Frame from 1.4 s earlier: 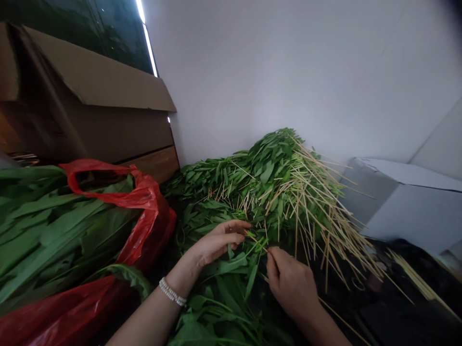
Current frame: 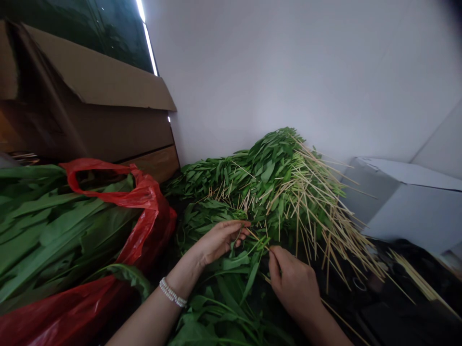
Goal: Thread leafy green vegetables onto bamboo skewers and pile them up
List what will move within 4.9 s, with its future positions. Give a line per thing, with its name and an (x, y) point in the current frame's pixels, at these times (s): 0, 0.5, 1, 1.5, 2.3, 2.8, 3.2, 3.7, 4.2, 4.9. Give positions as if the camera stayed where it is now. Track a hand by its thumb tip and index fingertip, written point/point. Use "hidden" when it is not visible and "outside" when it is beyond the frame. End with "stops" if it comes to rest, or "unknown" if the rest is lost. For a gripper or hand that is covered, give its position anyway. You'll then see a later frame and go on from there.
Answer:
bamboo skewer with leafy greens: (260, 242) (260, 242) (259, 243) (260, 243) (245, 262) (239, 270) (238, 269) (239, 269) (238, 270) (259, 241)
small narrow green leaf: (235, 239) (238, 235) (239, 235) (243, 235) (246, 234) hidden hidden hidden hidden hidden
leafy green sprig: hidden hidden hidden hidden hidden hidden hidden hidden (236, 243) (241, 220)
left hand: (245, 226)/(251, 224) (245, 225)/(247, 223) (248, 228)/(249, 225) (249, 229)/(249, 229) (243, 235)/(247, 234) (228, 236)/(234, 224) (240, 239)/(233, 230) (231, 237)/(240, 222) (228, 259)/(238, 266) (242, 226)/(241, 224)
right hand: (274, 255)/(269, 256) (274, 255)/(269, 255) (273, 255)/(269, 258) (273, 256)/(267, 256) (264, 274)/(262, 286) (258, 279)/(255, 290) (258, 279)/(255, 291) (257, 280)/(255, 292) (257, 280)/(254, 292) (275, 256)/(267, 252)

